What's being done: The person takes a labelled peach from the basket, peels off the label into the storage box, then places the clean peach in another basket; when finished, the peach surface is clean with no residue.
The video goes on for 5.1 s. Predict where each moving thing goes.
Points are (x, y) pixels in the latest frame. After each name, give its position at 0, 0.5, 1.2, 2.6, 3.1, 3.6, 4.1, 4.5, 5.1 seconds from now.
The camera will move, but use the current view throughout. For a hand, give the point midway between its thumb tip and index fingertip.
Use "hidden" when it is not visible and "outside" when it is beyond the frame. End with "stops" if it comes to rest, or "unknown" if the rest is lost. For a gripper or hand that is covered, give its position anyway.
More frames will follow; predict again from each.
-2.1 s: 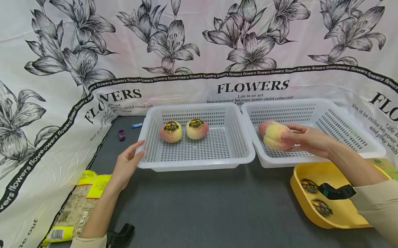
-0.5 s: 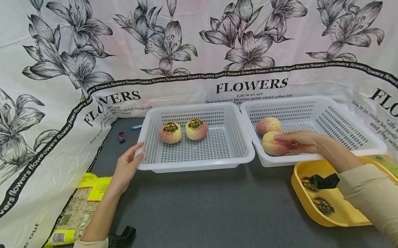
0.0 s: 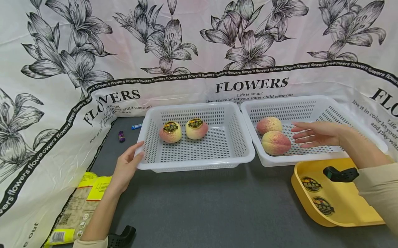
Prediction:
pink and yellow peach: (197, 129) (197, 129) (197, 129) (196, 129) (195, 129) (194, 129) (195, 128) (197, 125) (205, 121)
black and gold fruit label: (195, 123) (195, 123) (195, 123) (193, 123) (193, 124) (191, 123) (192, 121) (195, 118) (204, 113)
right hand: (293, 127) (274, 103) (230, 96) (196, 120) (196, 126) (196, 125) (197, 123) (200, 121) (208, 117)

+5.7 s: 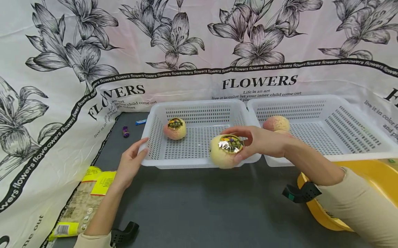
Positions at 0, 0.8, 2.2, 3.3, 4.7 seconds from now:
pink and yellow peach: (227, 151) (239, 200) (241, 201) stops
black and gold fruit label: (230, 144) (240, 197) (242, 198) (243, 198) (282, 178)
left hand: (152, 143) (152, 142) (244, 197) stops
right hand: (230, 147) (241, 195) (244, 194) (254, 187) (291, 176)

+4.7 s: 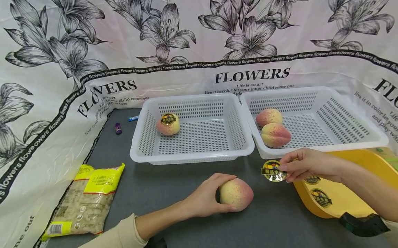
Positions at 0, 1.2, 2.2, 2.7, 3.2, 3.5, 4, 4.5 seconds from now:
black and gold fruit label: (274, 171) hidden (334, 177) stops

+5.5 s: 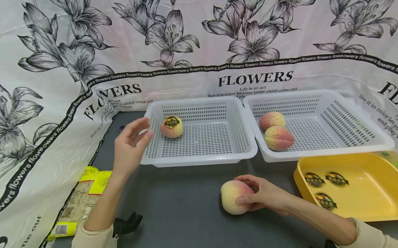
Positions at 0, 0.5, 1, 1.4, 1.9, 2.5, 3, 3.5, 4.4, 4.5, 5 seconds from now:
pink and yellow peach: (238, 197) (238, 196) (239, 197) (247, 189) (295, 123) (306, 115) (301, 120) (298, 121) (301, 124) stops
left hand: (156, 128) (147, 137) (149, 140) stops
right hand: (239, 187) (240, 187) (241, 186) (251, 177) (301, 118) (307, 109) (302, 113) (300, 116) unknown

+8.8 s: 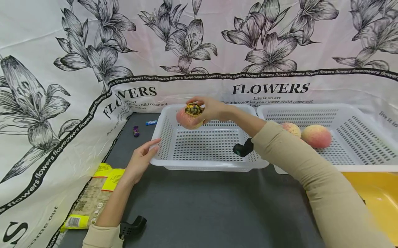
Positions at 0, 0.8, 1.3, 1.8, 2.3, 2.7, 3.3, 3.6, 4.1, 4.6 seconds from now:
pink and yellow peach: (190, 117) (224, 178) (234, 199) stops
black and gold fruit label: (194, 110) (232, 170) (239, 193) (240, 193) (239, 193) (240, 194) stops
left hand: (163, 142) (164, 142) (164, 142) (158, 136) (221, 177) (235, 190) (238, 194) (240, 196) stops
right hand: (194, 114) (227, 175) (235, 195) (237, 196) (237, 195) (237, 196) (245, 181) (247, 184) (246, 186) (246, 189)

